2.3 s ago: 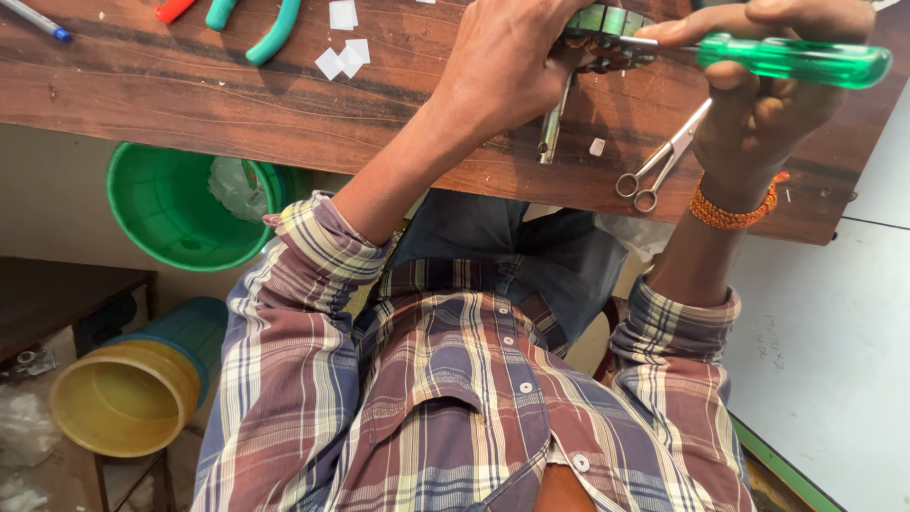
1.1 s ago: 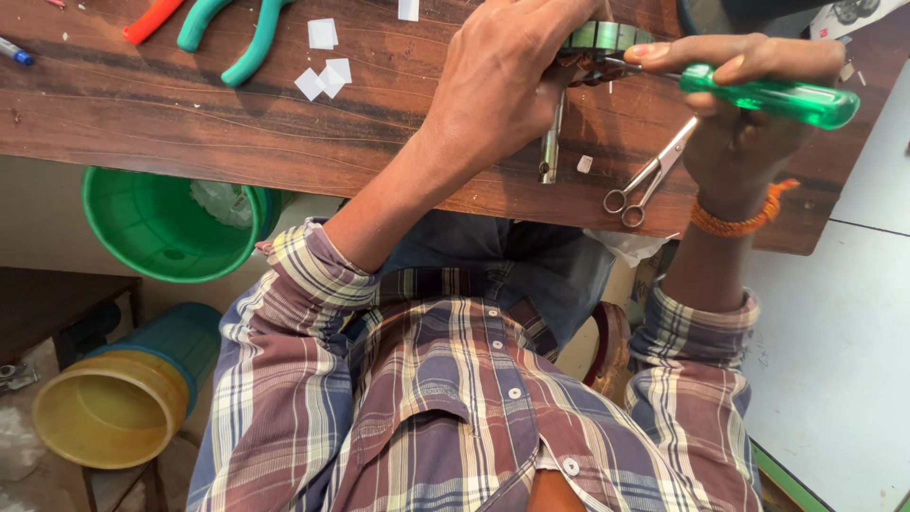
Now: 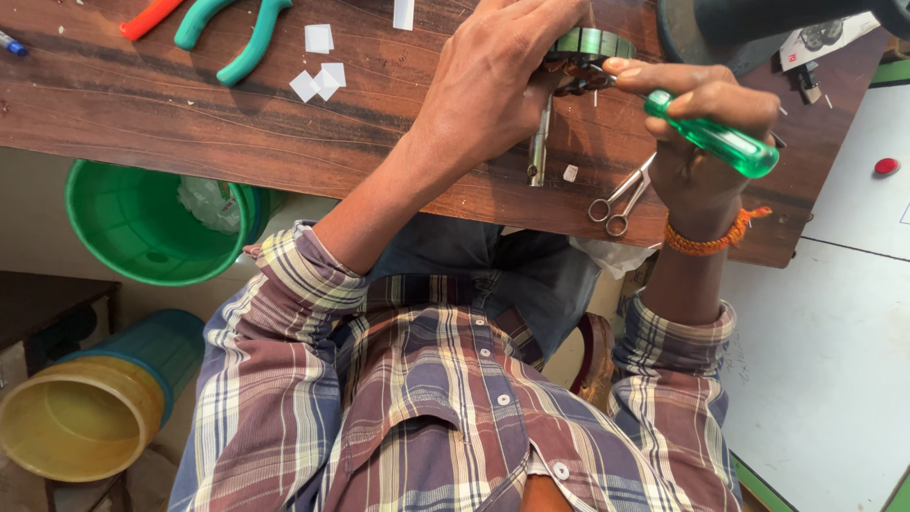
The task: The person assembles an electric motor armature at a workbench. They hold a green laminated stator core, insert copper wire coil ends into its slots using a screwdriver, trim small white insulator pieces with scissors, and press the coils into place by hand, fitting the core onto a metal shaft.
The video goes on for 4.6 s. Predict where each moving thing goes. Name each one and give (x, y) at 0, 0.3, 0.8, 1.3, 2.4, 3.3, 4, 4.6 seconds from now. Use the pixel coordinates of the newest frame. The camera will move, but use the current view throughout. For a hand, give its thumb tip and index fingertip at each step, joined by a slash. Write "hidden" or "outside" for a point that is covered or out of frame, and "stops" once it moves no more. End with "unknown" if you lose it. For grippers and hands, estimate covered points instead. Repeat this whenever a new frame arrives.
green stator core with copper coils and shaft: (586, 54) (580, 69) (600, 88) (617, 79) (609, 97) (615, 122) (615, 148) (615, 165)
green-handled screwdriver: (690, 124) (691, 134) (742, 155) (743, 151) (710, 181) (731, 187) (785, 262) (646, 216)
left hand: (554, 61)/(572, 23) (561, 86)/(582, 40) (576, 104)/(601, 58) (605, 98)/(629, 53) (588, 128)/(608, 87) (602, 154)/(622, 118) (598, 179)/(615, 152) (583, 199)/(617, 182)
right hand: (649, 99)/(686, 88) (643, 126)/(683, 101) (721, 170)/(751, 126) (722, 137)/(748, 130) (666, 169)/(700, 161) (683, 179)/(711, 175) (768, 278)/(791, 233) (676, 219)/(702, 203)

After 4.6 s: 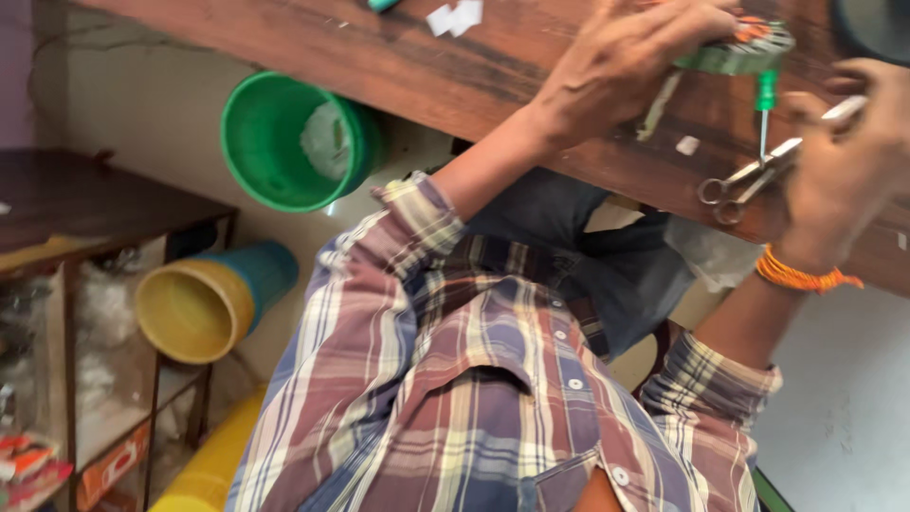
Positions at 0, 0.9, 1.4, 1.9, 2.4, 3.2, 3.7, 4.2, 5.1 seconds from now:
green stator core with copper coils and shaft: (728, 47) (622, 81) stops
steel scissors: (775, 159) (766, 173) (757, 296) (668, 273) (576, 237) (581, 221) (582, 214) (743, 209) (827, 88)
small white insulator piece: (441, 21) (470, 97) (518, 157) (516, 228) (568, 192) (575, 195) (575, 186) (580, 195) (568, 218)
left hand: (680, 59)/(725, 21) (472, 125)/(459, 103) (509, 167)/(523, 142) (517, 217)/(515, 222) (573, 181)/(577, 177) (586, 173)/(590, 171) (586, 166)/(585, 171) (573, 185)/(585, 161) (579, 202)/(580, 200)
right hand: (792, 107)/(831, 82) (723, 234)/(751, 224) (695, 263)/(719, 258) (584, 265)/(600, 251) (534, 314)/(532, 260) (530, 308)/(529, 255) (533, 298)/(533, 254) (726, 249)/(768, 237) (592, 213)/(601, 209)

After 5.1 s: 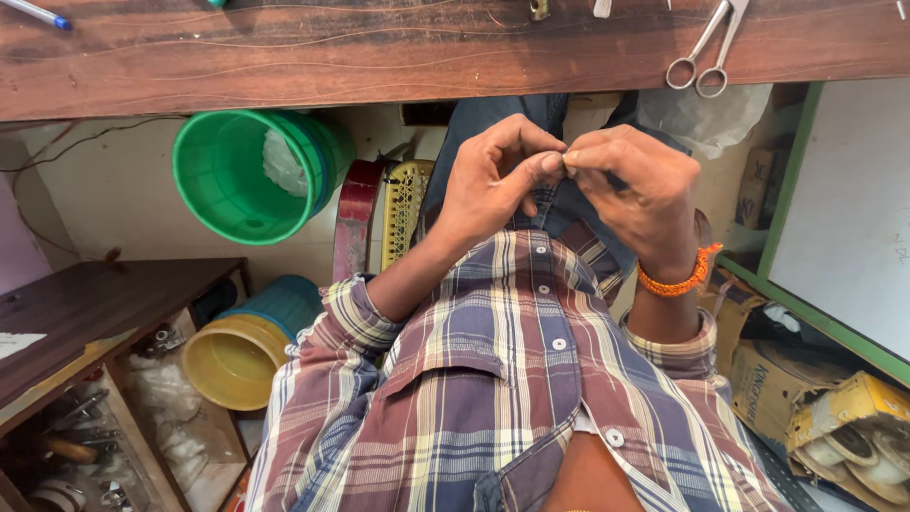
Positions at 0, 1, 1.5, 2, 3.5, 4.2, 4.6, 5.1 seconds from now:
small white insulator piece: (563, 159) (548, 126) (562, 133) hidden hidden (524, 107) (539, 152) (616, 113)
left hand: (554, 155)/(556, 151) (537, 139)/(537, 120) (548, 141)/(556, 120) (550, 99)/(560, 81) (514, 81)/(516, 68) (521, 127)/(522, 98) (525, 166)/(529, 146) (541, 68)/(559, 11)
right hand: (570, 161)/(577, 155) (553, 129)/(559, 124) (571, 125)/(580, 122) (579, 95)/(586, 75) (536, 71)/(533, 57) (538, 106)/(539, 99) (548, 147)/(553, 149) (621, 123)/(616, 115)

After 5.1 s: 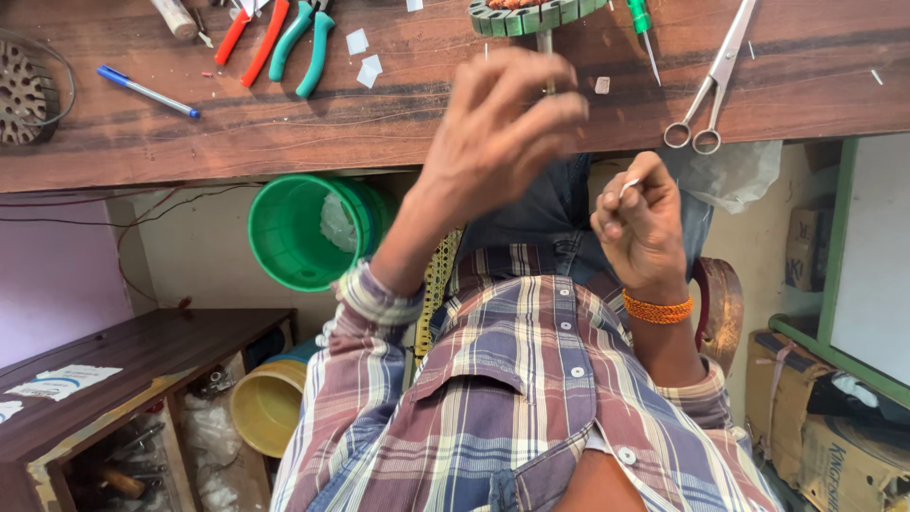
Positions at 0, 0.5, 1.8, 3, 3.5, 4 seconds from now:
green stator core with copper coils and shaft: (537, 14) hidden outside outside outside hidden
small white insulator piece: (630, 185) (714, 177) outside outside outside outside
right hand: (634, 193)/(630, 187) (714, 175)/(720, 168) outside outside outside outside

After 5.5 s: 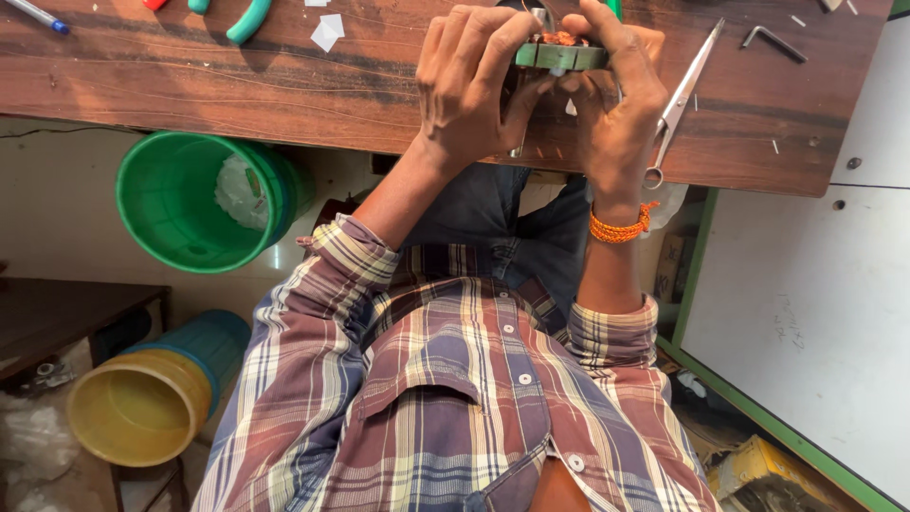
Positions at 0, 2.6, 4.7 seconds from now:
green stator core with copper coils and shaft: (560, 54) (462, 97) (470, 98)
green-handled screwdriver: (614, 9) (641, 76) (543, 154)
left hand: (551, 72)/(531, 14) (494, 161)/(450, 18) (499, 149)/(477, 63)
right hand: (558, 64)/(590, 5) (627, 78)/(611, 82) (521, 151)/(511, 121)

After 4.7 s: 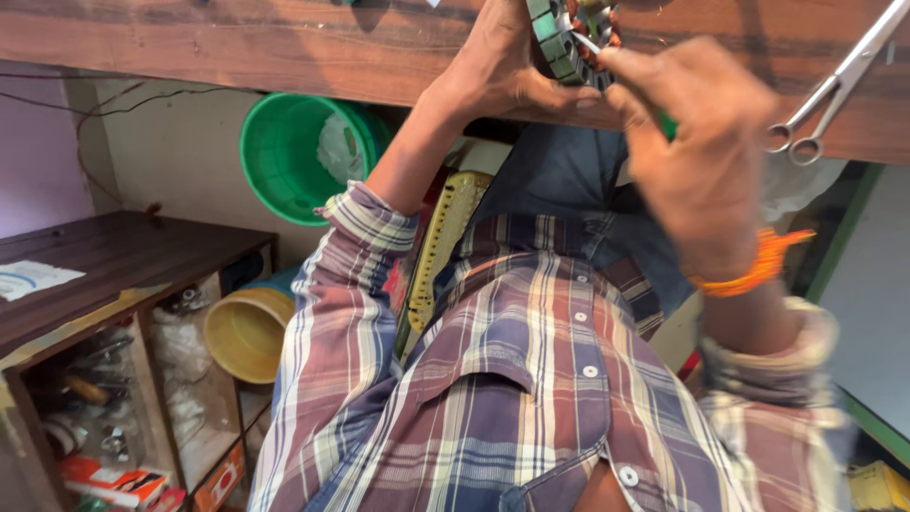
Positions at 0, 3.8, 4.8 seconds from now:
green stator core with copper coils and shaft: (569, 38) outside outside
green-handled screwdriver: (647, 102) outside outside
steel scissors: (839, 82) (839, 82) (888, 86)
right hand: (620, 98)/(612, 59) (819, 11)/outside (812, 164)/(842, 144)

